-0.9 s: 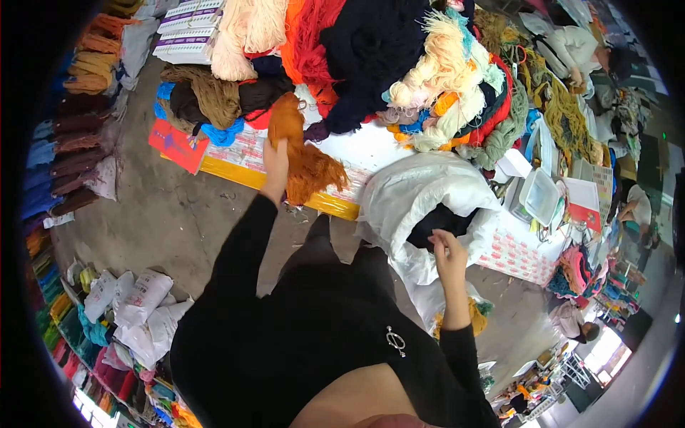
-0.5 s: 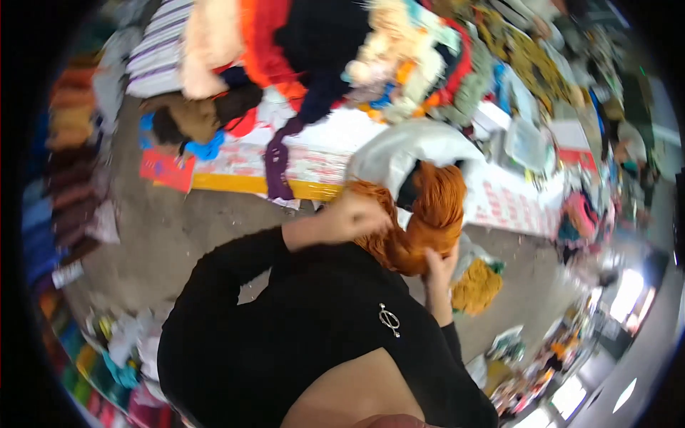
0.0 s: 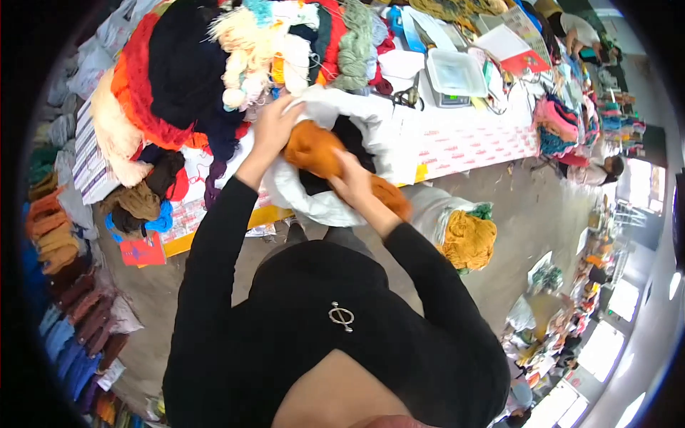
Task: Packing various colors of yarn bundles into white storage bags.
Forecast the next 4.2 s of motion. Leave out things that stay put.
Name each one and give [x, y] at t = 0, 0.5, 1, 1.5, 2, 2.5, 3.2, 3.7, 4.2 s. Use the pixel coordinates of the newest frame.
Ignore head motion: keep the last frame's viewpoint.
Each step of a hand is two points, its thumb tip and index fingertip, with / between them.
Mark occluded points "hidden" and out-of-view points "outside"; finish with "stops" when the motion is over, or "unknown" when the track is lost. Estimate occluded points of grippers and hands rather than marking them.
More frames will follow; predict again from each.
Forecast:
orange yarn bundle: [334, 163] [359, 179] [353, 168] [351, 171] [351, 171] [351, 171] hidden hidden hidden
dark purple yarn bundle: [213, 184] [213, 184] [213, 184] [217, 204] [223, 199] [285, 196] [287, 195] [346, 154] [331, 189]
left hand: [306, 108]/[302, 103] [349, 179]/[366, 158] [360, 168]/[364, 160] [207, 187]/[206, 184] [231, 205]/[217, 199] [365, 138]/[365, 127] [247, 188]/[245, 185] [258, 222]/[256, 212] [243, 372]/[244, 370]
right hand: [333, 177]/[339, 149] [348, 160]/[351, 145] [424, 181]/[425, 183] [438, 165]/[445, 154] [396, 143]/[409, 124] [414, 137]/[417, 132] [308, 175]/[299, 173] [324, 169]/[314, 162] [216, 230]/[214, 228]

